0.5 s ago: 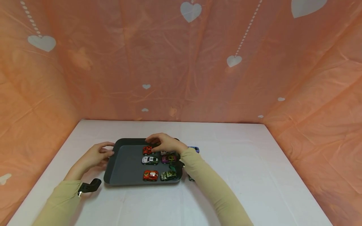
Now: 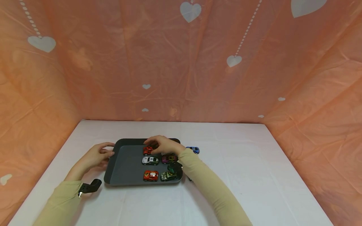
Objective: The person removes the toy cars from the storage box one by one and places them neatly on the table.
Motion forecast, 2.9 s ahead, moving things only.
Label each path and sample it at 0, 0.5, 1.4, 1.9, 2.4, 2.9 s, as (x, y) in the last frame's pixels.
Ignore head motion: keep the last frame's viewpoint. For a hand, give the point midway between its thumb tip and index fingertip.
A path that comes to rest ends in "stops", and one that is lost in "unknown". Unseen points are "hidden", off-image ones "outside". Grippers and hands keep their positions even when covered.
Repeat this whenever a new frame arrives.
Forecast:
red toy car with black markings: (149, 151) (149, 151) (149, 151) (149, 151) (150, 150) (172, 144)
right hand: (145, 149) (145, 150) (146, 150) (146, 150) (148, 148) (170, 144)

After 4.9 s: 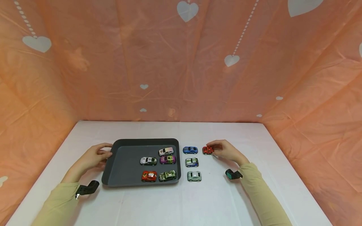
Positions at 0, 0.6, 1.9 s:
right hand: (208, 150) (208, 149) (179, 143)

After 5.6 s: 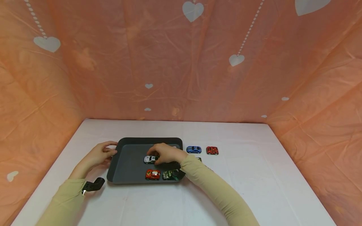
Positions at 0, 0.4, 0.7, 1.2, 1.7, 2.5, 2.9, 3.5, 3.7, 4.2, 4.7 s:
white toy police car: (152, 159) (151, 160) (154, 159) (174, 156) (200, 156) (215, 161) stops
right hand: (148, 160) (148, 160) (152, 159) (171, 155) (196, 157) (213, 163) (214, 163) (214, 163) (214, 162) (208, 156) (185, 154)

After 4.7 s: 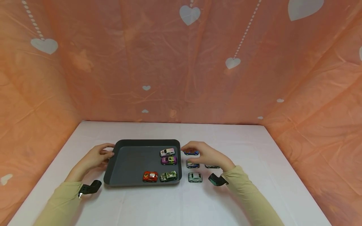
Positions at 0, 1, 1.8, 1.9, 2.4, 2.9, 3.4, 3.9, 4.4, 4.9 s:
orange-red toy race car: (150, 176) (150, 176) (150, 176) (150, 176) (149, 177) (150, 177) (150, 176) (154, 167) (180, 159) (204, 163)
right hand: (182, 156) (149, 169) (146, 175) (146, 175) (146, 177) (147, 177) (148, 176) (152, 168) (176, 158) (200, 165)

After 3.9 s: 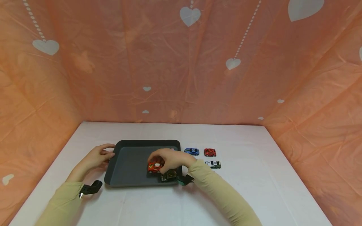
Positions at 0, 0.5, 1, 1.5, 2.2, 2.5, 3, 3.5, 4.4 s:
orange-red toy race car: (155, 168) (180, 159) (204, 164) (214, 174) (216, 180) stops
right hand: (152, 168) (176, 158) (201, 165) (212, 174) (214, 179) (214, 180) (215, 179) (216, 177) (193, 154)

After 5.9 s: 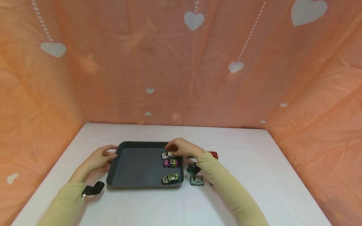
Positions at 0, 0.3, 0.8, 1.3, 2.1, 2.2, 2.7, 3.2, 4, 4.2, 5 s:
pale pink and white toy car: (168, 155) (164, 156) (163, 157) (163, 156) (163, 156) (163, 154) (175, 147) (201, 148) (230, 155) stops
right hand: (166, 152) (162, 153) (161, 155) (162, 155) (162, 155) (162, 154) (175, 147) (201, 148) (231, 156) stops

